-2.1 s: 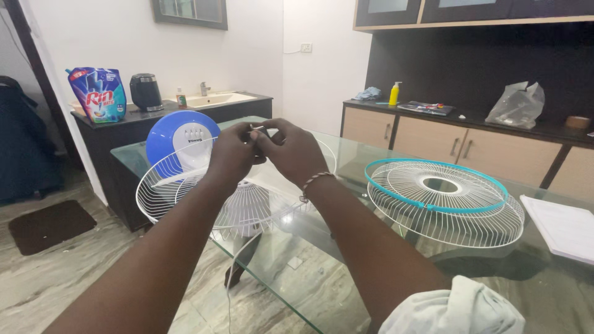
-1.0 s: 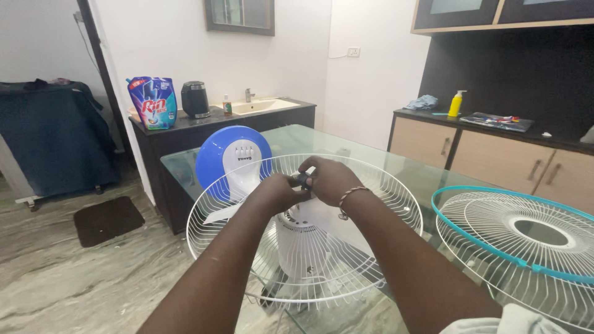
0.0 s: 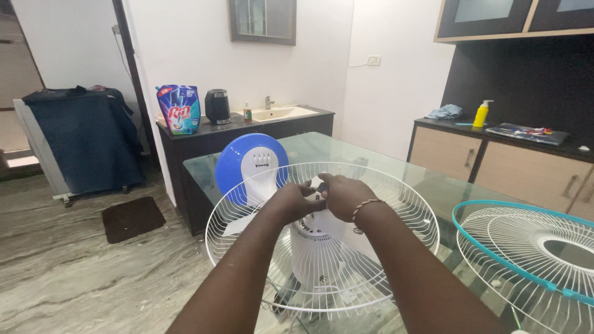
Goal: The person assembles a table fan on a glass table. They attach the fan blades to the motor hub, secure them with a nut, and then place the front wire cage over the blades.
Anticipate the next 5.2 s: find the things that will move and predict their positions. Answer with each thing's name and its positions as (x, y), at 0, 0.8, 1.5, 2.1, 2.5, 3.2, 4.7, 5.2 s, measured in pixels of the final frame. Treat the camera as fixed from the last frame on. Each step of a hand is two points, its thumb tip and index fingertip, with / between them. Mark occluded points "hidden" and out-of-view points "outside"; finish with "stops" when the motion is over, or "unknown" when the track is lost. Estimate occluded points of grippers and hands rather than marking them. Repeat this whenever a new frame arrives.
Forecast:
left hand: (328, 207)/(310, 193) (330, 226)/(312, 186) (332, 221)/(307, 185) (332, 221)/(313, 192) (334, 223)/(314, 194) (333, 222)/(316, 193) (333, 221)/(319, 194) (329, 224)/(315, 195)
right hand: (324, 192)/(323, 176) (319, 195)/(317, 187) (325, 195)/(307, 183) (323, 200)/(305, 184) (318, 205)/(308, 186) (309, 204)/(324, 185) (310, 204)/(326, 191) (308, 197)/(315, 189)

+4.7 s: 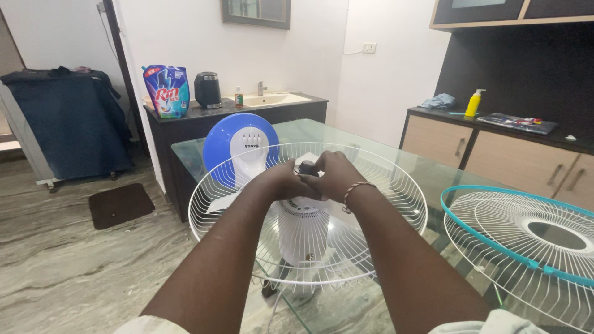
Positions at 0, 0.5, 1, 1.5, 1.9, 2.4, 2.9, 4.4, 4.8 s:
left hand: (326, 198)/(312, 173) (322, 200)/(308, 173) (325, 200)/(315, 176) (323, 203)/(304, 163) (324, 200)/(308, 170) (325, 200)/(307, 170) (327, 198)/(306, 166) (327, 202)/(298, 157) (328, 203)/(320, 176)
right hand: (303, 181)/(319, 168) (301, 173)/(309, 167) (306, 175)/(305, 162) (306, 175)/(317, 171) (303, 170)/(320, 172) (314, 179)/(324, 172) (326, 174)/(325, 177) (311, 175)/(306, 173) (308, 171)/(318, 169)

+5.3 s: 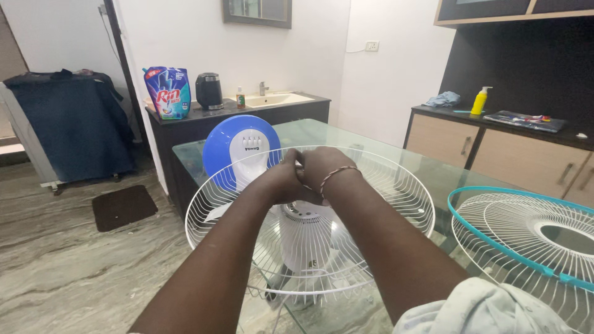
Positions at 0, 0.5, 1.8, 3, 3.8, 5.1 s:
black blade nut: (300, 165) (307, 169) (304, 171) (306, 172) (307, 171) (309, 180)
left hand: (324, 205)/(301, 162) (325, 204)/(304, 167) (323, 205)/(303, 166) (323, 208)/(306, 171) (326, 205)/(302, 160) (313, 172)/(307, 174)
right hand: (298, 170)/(306, 168) (302, 178)/(312, 167) (298, 180)/(311, 165) (297, 178)/(317, 171) (304, 184)/(317, 168) (302, 189)/(324, 175)

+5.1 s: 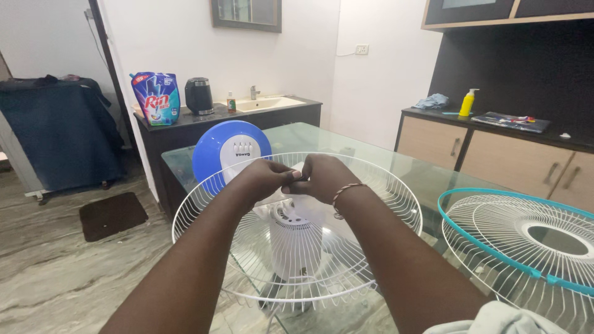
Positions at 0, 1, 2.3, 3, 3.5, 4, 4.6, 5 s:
left hand: (299, 175)/(293, 177) (292, 175)/(282, 164) (284, 175)/(271, 182) (282, 175)/(270, 180) (282, 175)/(272, 179) (291, 174)/(274, 182) (293, 174)/(284, 163) (292, 189)/(290, 170)
right hand: (287, 192)/(309, 178) (287, 198)/(302, 165) (287, 200)/(308, 174) (294, 173)/(298, 172) (292, 183)/(297, 171) (288, 188)/(295, 171) (297, 195)/(297, 176) (298, 174)/(299, 168)

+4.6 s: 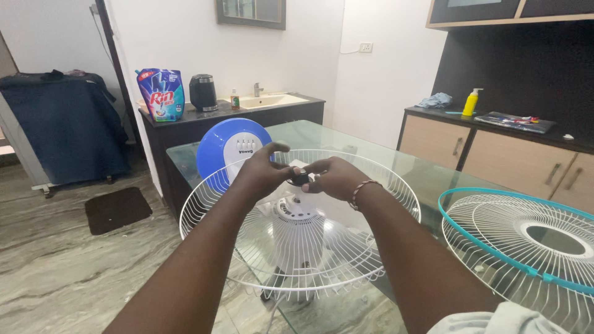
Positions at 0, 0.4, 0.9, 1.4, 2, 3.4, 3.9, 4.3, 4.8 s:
left hand: (300, 170)/(290, 159) (298, 184)/(297, 166) (294, 192)/(292, 171) (295, 193)/(283, 172) (296, 193)/(284, 176) (298, 192)/(289, 176) (300, 191)/(292, 176) (300, 192)/(288, 173) (300, 192)/(293, 169)
right hand: (304, 190)/(303, 171) (305, 170)/(306, 164) (313, 178)/(310, 166) (311, 173)/(312, 171) (306, 171)/(317, 169) (313, 178)/(325, 164) (311, 176)/(326, 165) (316, 179)/(321, 168) (311, 178)/(325, 166)

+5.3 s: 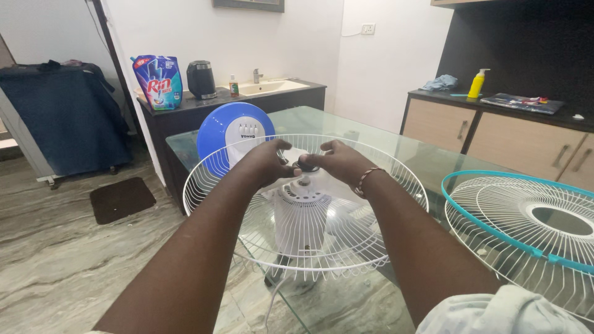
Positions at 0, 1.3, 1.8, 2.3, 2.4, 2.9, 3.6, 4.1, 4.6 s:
left hand: (300, 175)/(290, 155) (299, 176)/(288, 161) (298, 174)/(291, 161) (300, 177)/(291, 163) (301, 176)/(293, 156) (302, 178)/(299, 162) stops
right hand: (307, 160)/(325, 152) (311, 160)/(322, 150) (307, 160)/(323, 151) (303, 163)/(312, 155) (305, 162)/(309, 158) (301, 167)/(316, 162) (301, 164)/(313, 159) (301, 164)/(319, 160) (302, 167)/(308, 162)

